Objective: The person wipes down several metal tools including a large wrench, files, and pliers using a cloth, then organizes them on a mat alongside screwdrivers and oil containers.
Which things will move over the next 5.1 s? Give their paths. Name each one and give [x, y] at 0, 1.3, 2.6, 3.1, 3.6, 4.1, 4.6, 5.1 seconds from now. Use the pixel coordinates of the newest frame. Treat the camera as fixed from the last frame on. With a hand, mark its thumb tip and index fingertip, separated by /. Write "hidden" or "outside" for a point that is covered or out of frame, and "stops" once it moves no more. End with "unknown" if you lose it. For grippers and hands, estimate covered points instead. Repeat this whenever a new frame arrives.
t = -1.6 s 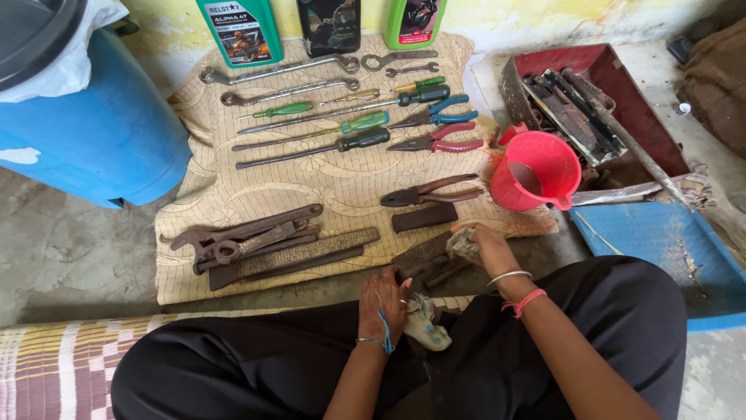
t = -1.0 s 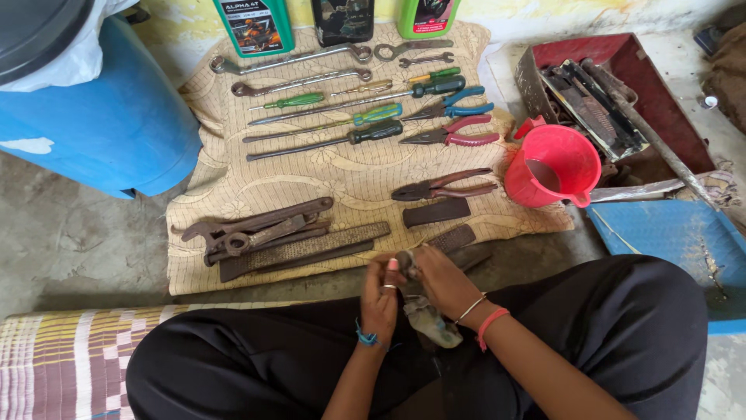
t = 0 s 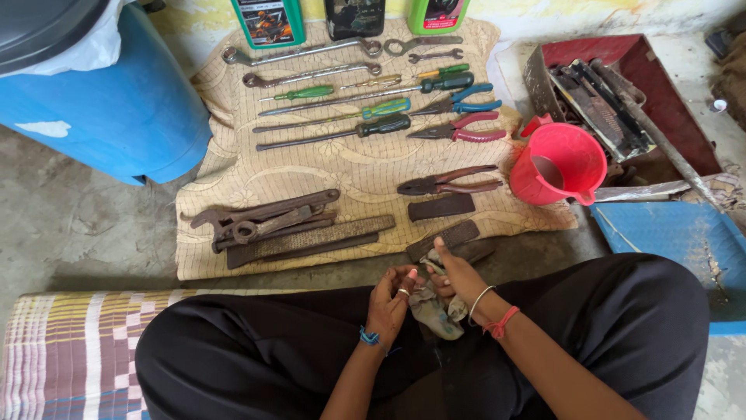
grey-green wiping rag: [441, 280] [423, 295] [433, 300] [426, 305] [414, 301] [408, 301] stops
left hand: [412, 275]/[415, 272] [406, 268]/[414, 261] [406, 269]/[414, 261] [403, 267]/[412, 262] [400, 264]/[402, 265] [390, 259]/[398, 266] [386, 258]/[395, 266] [400, 262]/[413, 272]
right hand: [440, 242]/[431, 274] [416, 264]/[411, 284] [425, 252]/[417, 287] [410, 267]/[414, 290] [406, 273]/[394, 286] [398, 282]/[389, 283] [404, 275]/[392, 294] [411, 264]/[400, 292]

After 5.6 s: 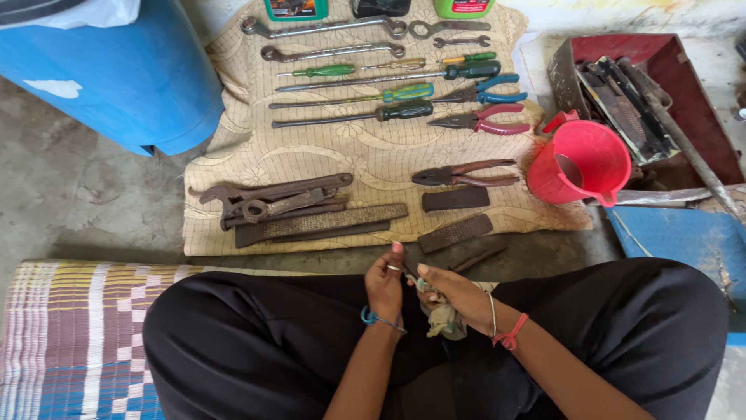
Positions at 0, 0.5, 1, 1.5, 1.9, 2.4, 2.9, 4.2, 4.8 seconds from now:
short dark metal chisel: [410, 274] [416, 263] [411, 267] [412, 265] [407, 263] [420, 267] [408, 269] [396, 262] [409, 275]
grey-green wiping rag: [436, 303] [435, 286] [436, 291] [435, 283] [429, 279] [444, 291] [435, 302] [427, 291] [428, 265]
left hand: [397, 248]/[406, 255] [388, 247]/[399, 252] [386, 245]/[392, 247] [382, 244]/[393, 244] [380, 244]/[390, 245] [390, 245]/[399, 246] [378, 240]/[396, 240] [383, 243]/[393, 241] [411, 285]/[409, 255]
right hand: [423, 266]/[414, 291] [430, 274]/[424, 272] [430, 282]/[425, 286] [438, 273]/[425, 274] [446, 278]/[431, 268] [443, 268]/[431, 277] [424, 285]/[418, 299] [415, 281]/[427, 311] [446, 240]/[426, 239]

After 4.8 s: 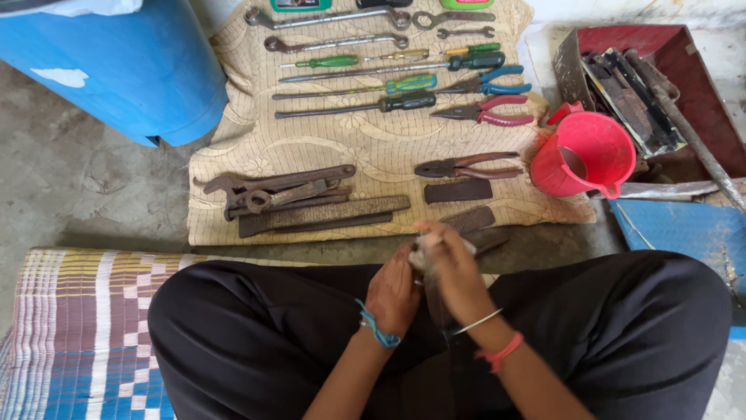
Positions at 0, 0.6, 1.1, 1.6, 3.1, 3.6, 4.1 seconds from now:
short dark metal chisel: [411, 264] [424, 277] [423, 268] [435, 272] [423, 263] [432, 276] [437, 279]
grey-green wiping rag: [429, 253] [455, 258] [451, 247] [452, 278] [449, 240] [448, 260] [453, 257]
left hand: [412, 274]/[411, 244] [412, 296]/[417, 271] [423, 280]/[413, 264] [424, 298]/[424, 261] [423, 278]/[416, 257] [436, 289]/[419, 280] [441, 293]/[426, 278]
right hand: [447, 228]/[427, 228] [470, 235]/[464, 246] [442, 257]/[425, 247] [436, 250]/[424, 265] [434, 253]/[434, 250] [433, 264]/[434, 267] [440, 261]/[445, 266]

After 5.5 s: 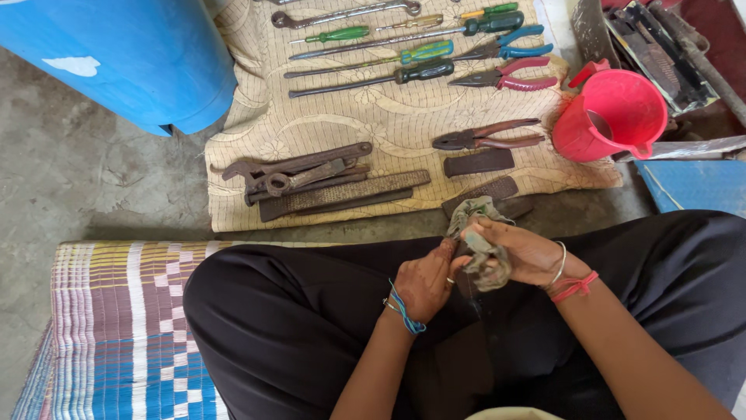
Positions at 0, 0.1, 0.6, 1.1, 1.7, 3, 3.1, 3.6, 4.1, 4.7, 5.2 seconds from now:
short dark metal chisel: [462, 247] [461, 247] [461, 249] [467, 256] [454, 237] [453, 236] [458, 233] [448, 246] [455, 237] [417, 221] [444, 228]
grey-green wiping rag: [481, 243] [483, 243] [485, 245] [482, 243] [472, 220] [445, 224] [455, 223] [443, 237] [449, 225] [479, 244] [465, 241]
left hand: [462, 265]/[451, 242] [460, 266]/[449, 241] [461, 267]/[453, 241] [471, 269]/[457, 251] [449, 244]/[445, 253] [449, 249]/[441, 230] [453, 248]/[445, 227] [447, 270]/[437, 244] [458, 253]/[442, 236] [424, 229]/[414, 225] [430, 235]/[426, 223]
right hand: [480, 224]/[464, 235] [475, 220]/[463, 239] [475, 223]/[468, 249] [471, 228]/[470, 249] [484, 201]/[488, 205] [454, 203]/[454, 212] [460, 195]/[454, 211] [449, 217]/[454, 219] [463, 209]/[460, 210] [499, 205]/[478, 204] [465, 213]/[453, 213]

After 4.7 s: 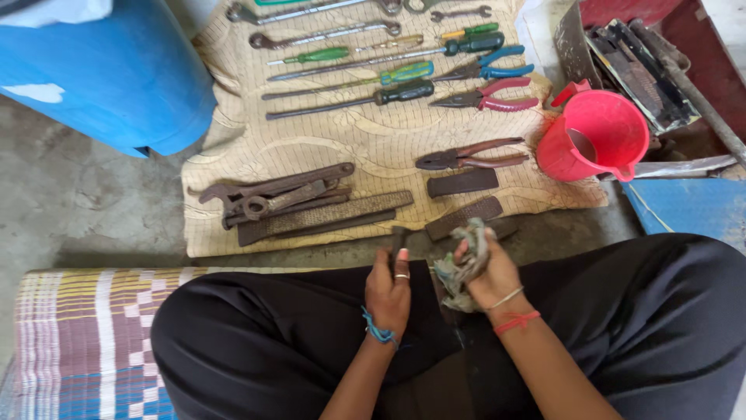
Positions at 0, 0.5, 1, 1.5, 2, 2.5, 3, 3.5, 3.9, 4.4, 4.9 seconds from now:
short dark metal chisel: [396, 247] [423, 253] [413, 271] [442, 291] [400, 268] [393, 259] [456, 221] [479, 198] [470, 202] stops
short flat rasp file: [464, 217] [464, 217] [464, 217] [464, 217] [464, 217] [464, 217] [464, 217] [464, 217] [464, 217] [480, 231] [431, 218]
grey-green wiping rag: [464, 264] [448, 262] [427, 273] [434, 270] [437, 276] [441, 298] [469, 289] stops
left hand: [402, 255]/[394, 250] [409, 261]/[406, 248] [405, 253]/[409, 240] [413, 254]/[423, 244] [385, 244]/[385, 242] [351, 234]/[355, 230] [425, 211]/[420, 211] [461, 232]/[442, 209] [461, 243]/[454, 219] [468, 250]/[458, 227] [418, 222]/[413, 220]
right hand: [479, 228]/[458, 227] [443, 238]/[433, 237] [431, 265]/[410, 260] [423, 261]/[421, 281] [407, 281]/[420, 299] [442, 326]/[444, 288] [481, 238]/[475, 209] [505, 200]/[497, 187] [494, 202]/[487, 193] [504, 192]/[500, 181] [506, 195]/[506, 192]

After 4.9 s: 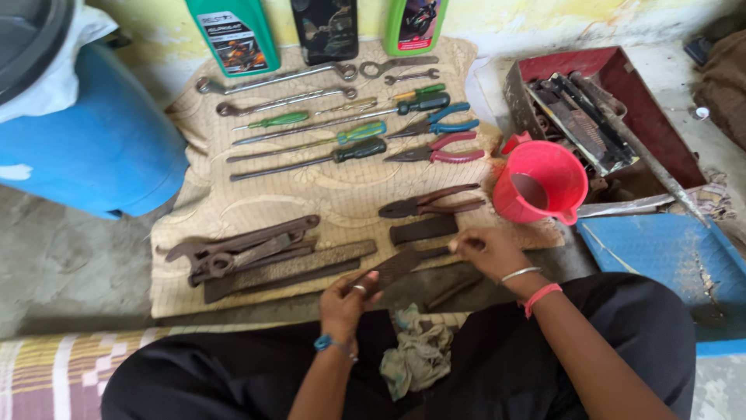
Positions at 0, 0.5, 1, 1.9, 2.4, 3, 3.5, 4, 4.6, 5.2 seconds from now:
short flat rasp file: [385, 272] [361, 317] [352, 314] [351, 309] [348, 311] [350, 310] [359, 308] [363, 308] stops
grey-green wiping rag: [410, 338] [421, 314] [416, 287] [386, 286] [354, 295] [351, 288] [368, 292] [353, 290] [364, 286] [371, 288]
left hand: [371, 277]/[368, 274] [311, 310]/[334, 312] [290, 312]/[345, 305] [303, 311]/[336, 302] [311, 311]/[343, 297] [311, 320]/[338, 300] [326, 313]/[346, 298] [329, 318]/[349, 304] stops
right hand: [454, 248]/[455, 244] [429, 306]/[425, 292] [429, 249]/[419, 254] [389, 271]/[370, 277] [355, 303]/[358, 293] [355, 297]/[346, 289] [379, 298]/[372, 291] [363, 293]/[352, 284] [368, 289]/[370, 283] [374, 283]/[375, 277]

